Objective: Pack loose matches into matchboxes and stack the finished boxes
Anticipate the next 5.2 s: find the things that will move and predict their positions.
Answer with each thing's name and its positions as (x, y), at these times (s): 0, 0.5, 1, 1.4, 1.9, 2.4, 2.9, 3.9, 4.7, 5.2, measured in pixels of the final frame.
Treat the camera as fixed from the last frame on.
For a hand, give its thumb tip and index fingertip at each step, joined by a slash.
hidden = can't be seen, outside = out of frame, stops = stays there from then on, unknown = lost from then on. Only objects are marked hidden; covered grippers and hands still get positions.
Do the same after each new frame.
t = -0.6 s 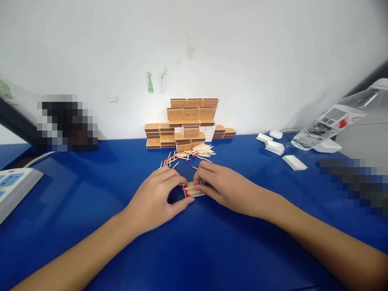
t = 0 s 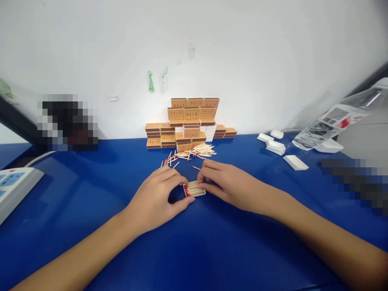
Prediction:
red-tipped wooden match: (197, 168) (197, 168) (197, 168) (197, 168) (197, 169) (194, 180) (193, 182) hidden hidden hidden
red-tipped wooden match: (203, 158) (203, 158) (203, 158) (203, 158) hidden hidden hidden (205, 159) (195, 186) (194, 187)
right hand: (200, 185)/(202, 188) (202, 189)/(202, 193) (202, 191)/(204, 195) (200, 193)/(197, 196) (204, 169)/(206, 170) (202, 175)/(204, 178) (199, 178)/(199, 180) (212, 160)/(214, 162) (198, 185)/(196, 189) (199, 187)/(197, 190)

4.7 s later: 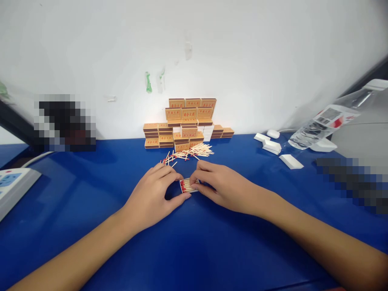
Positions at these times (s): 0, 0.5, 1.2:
right hand: (195, 184)/(193, 188) (196, 186)/(193, 189) (201, 167)/(199, 171)

